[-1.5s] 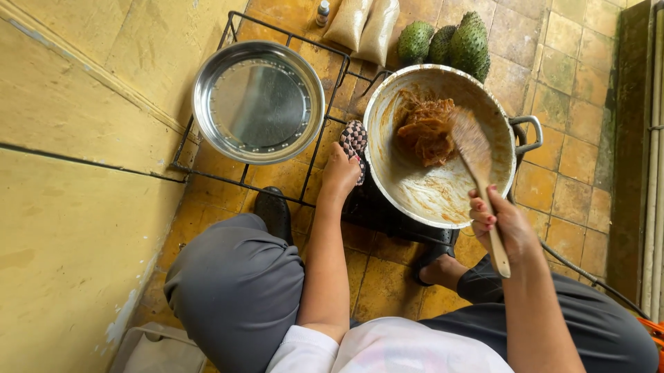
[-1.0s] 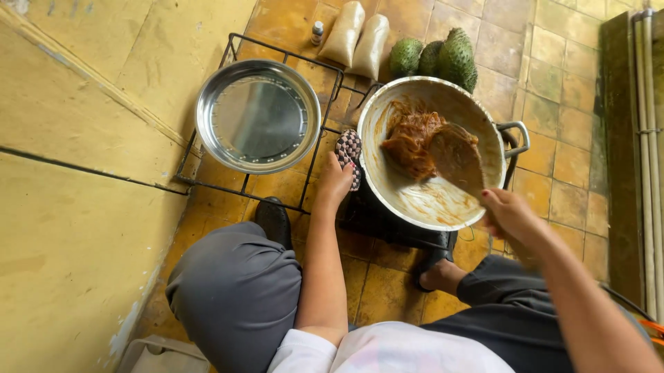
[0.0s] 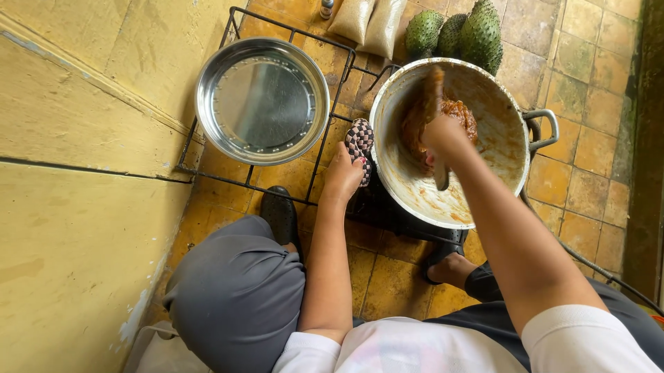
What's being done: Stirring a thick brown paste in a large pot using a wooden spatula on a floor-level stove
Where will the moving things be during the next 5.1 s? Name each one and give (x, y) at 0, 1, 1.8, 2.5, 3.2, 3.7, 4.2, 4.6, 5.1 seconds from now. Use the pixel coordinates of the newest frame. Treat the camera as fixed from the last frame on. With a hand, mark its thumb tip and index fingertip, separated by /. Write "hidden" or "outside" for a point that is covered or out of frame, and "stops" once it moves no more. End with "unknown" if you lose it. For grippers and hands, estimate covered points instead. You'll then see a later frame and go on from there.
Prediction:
wooden spatula: (436, 112) (510, 186) (519, 134) (457, 140) (507, 161) (527, 153) (520, 161) (501, 157) (522, 162)
left hand: (361, 160)/(350, 151) (365, 159)/(352, 145) (352, 163)/(330, 148) (350, 159)/(329, 143) (348, 150)/(332, 137) stops
right hand: (425, 142)/(432, 153) (523, 188)/(524, 198) (530, 148)/(534, 122) (473, 159)/(467, 139) (535, 176)/(522, 161) (538, 180)/(543, 181) (525, 166)/(509, 187) (509, 174)/(508, 183) (537, 183)/(544, 196)

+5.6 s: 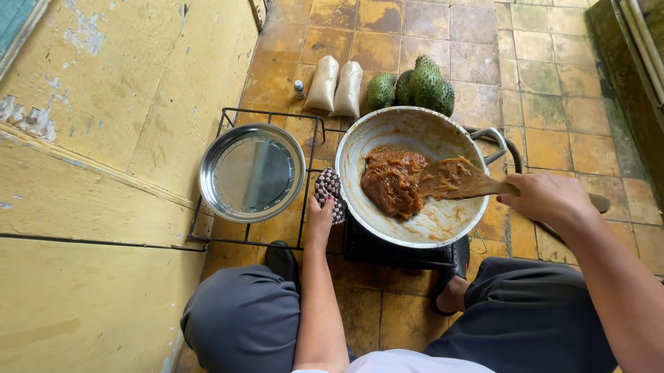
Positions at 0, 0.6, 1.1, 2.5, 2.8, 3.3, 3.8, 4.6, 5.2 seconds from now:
wooden spatula: (490, 185) (478, 205) (393, 182) (468, 209) (502, 184) (432, 210) (414, 179) (437, 212) (492, 203)
right hand: (496, 197)/(507, 196) (489, 213)/(495, 211) (394, 188)/(392, 201) (492, 231)/(498, 236) (512, 190)/(531, 198) (446, 220)/(454, 221) (417, 177)/(403, 184) (446, 212)/(437, 227) (495, 210)/(512, 216)

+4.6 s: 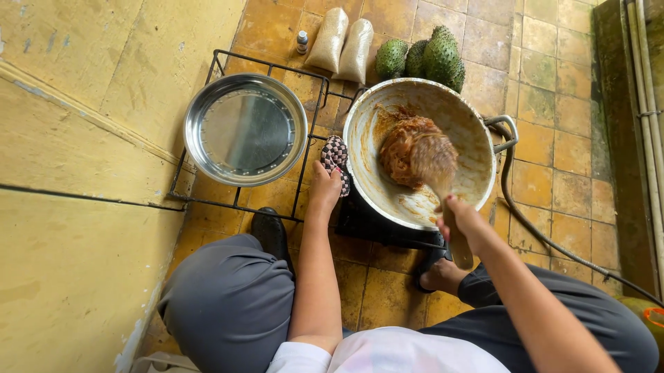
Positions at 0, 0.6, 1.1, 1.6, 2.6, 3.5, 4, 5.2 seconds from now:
wooden spatula: (444, 195) (499, 191) (397, 168) (451, 191) (473, 198) (499, 179) (446, 177) (415, 149)
right hand: (453, 195)/(442, 211) (502, 198)/(516, 206) (400, 170)/(395, 181) (459, 193)/(439, 196) (526, 226)/(507, 225) (500, 186)/(522, 189) (465, 184)/(466, 181) (429, 164)/(428, 162)

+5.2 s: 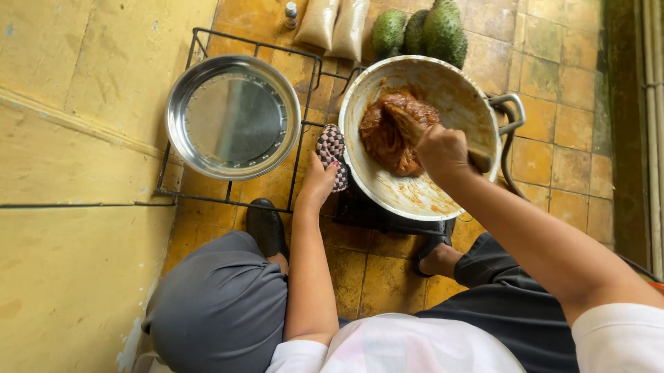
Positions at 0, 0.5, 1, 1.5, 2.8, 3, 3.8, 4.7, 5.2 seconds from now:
wooden spatula: (420, 133) (438, 144) (492, 141) (466, 132) (434, 158) (473, 161) (430, 159) (453, 154) (433, 118)
right hand: (434, 149)/(434, 146) (455, 161)/(457, 163) (512, 144)/(522, 159) (483, 143)/(485, 151) (453, 174)/(454, 171) (494, 168)/(495, 178) (449, 175)/(449, 175) (472, 169)/(470, 171) (441, 139)/(442, 137)

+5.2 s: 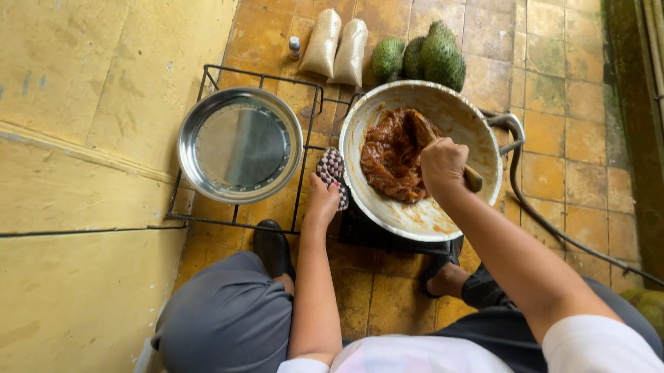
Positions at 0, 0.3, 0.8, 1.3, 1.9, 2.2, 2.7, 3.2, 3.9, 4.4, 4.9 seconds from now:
wooden spatula: (431, 140) (474, 166) (447, 153) (445, 166) (456, 181) (525, 186) (516, 164) (490, 155) (470, 185) (495, 203) (486, 203)
right hand: (440, 160)/(441, 158) (493, 174)/(497, 184) (454, 158)/(452, 163) (461, 177)/(466, 176) (474, 192)/(477, 196) (530, 193)/(539, 201) (527, 168)/(531, 179) (507, 167)/(512, 175) (483, 200)/(487, 197) (503, 206)/(501, 203) (489, 202)/(488, 201)

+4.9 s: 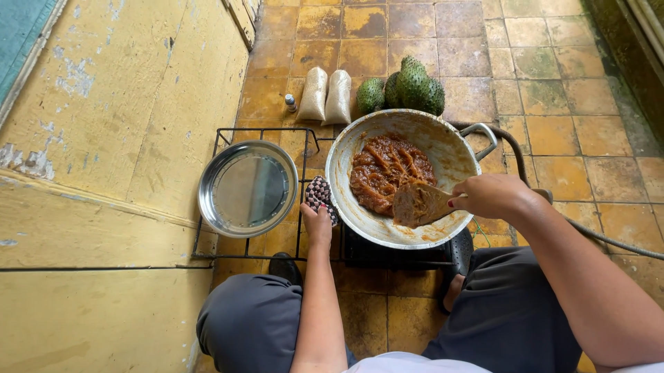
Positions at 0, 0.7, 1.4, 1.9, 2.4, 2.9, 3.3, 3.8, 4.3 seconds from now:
wooden spatula: (451, 202) (449, 205) (459, 195) (463, 193) (466, 203) (469, 199) (461, 182) (458, 204) (467, 203)
right hand: (451, 200)/(456, 200) (448, 203)/(454, 206) (462, 206)/(461, 192) (491, 193)/(463, 188) (475, 204)/(472, 208) (477, 209)/(474, 195) (467, 198)/(465, 182) (470, 216)/(466, 204) (476, 216)/(476, 204)

